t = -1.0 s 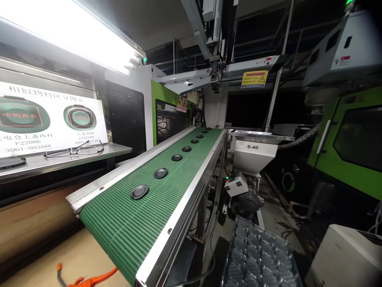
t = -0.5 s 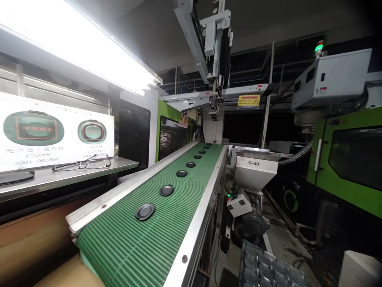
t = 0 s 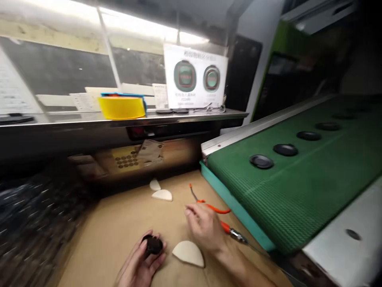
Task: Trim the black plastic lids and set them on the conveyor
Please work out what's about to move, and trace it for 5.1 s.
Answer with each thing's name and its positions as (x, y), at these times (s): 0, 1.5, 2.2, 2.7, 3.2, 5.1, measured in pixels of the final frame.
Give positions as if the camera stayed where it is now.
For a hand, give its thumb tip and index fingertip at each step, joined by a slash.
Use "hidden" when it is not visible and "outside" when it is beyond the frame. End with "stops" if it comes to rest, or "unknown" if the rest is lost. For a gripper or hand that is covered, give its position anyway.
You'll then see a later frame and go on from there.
black plastic lid: hidden (156, 265) (162, 259) (160, 254) (167, 261) hidden
large cream half-round pad: (189, 253) (181, 245) (177, 244) (180, 234) (172, 245) hidden
right hand: (187, 212)/(186, 208) (181, 250)/(179, 242) (172, 256)/(169, 240) (172, 243)/(173, 225) (172, 247)/(162, 239) unknown

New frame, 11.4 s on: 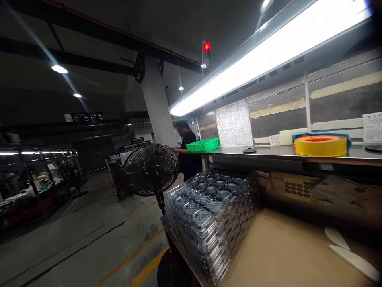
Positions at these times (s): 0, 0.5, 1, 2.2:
black plastic lid: hidden hidden (327, 259) outside

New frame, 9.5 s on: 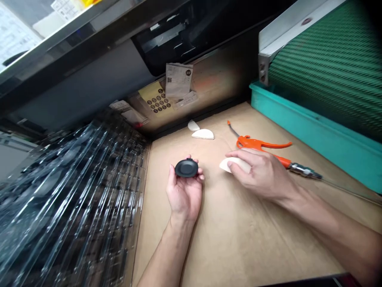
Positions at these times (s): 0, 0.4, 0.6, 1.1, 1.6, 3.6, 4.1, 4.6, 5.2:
black plastic lid: (186, 168) (181, 164) (183, 164) (192, 161) (199, 168) hidden (203, 163) (205, 167) (204, 167)
large cream half-round pad: (235, 166) (227, 180) (226, 177) (227, 171) (228, 168) hidden (223, 173) (226, 170) (224, 176)
left hand: (173, 164)/(190, 158) (166, 162)/(181, 158) (167, 162)/(185, 158) (191, 165)/(185, 152) (188, 161)/(190, 161) unknown
right hand: (231, 162)/(225, 157) (222, 177)/(220, 177) (221, 175)/(218, 172) (222, 169)/(217, 165) (224, 165)/(218, 160) unknown

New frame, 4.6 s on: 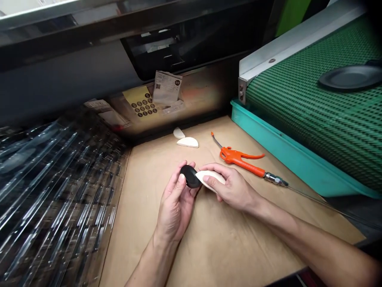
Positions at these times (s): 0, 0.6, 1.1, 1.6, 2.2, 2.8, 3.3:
left hand: (183, 174)/(184, 162) (184, 174)/(187, 162) (179, 173)/(191, 165) (181, 174)/(188, 164) (180, 174)/(193, 166) (179, 173)/(196, 173) (175, 171)/(192, 175)
right hand: (202, 178)/(197, 173) (202, 182)/(196, 176) (211, 171)/(205, 164) (207, 178)/(207, 172) (212, 174)/(211, 167) stops

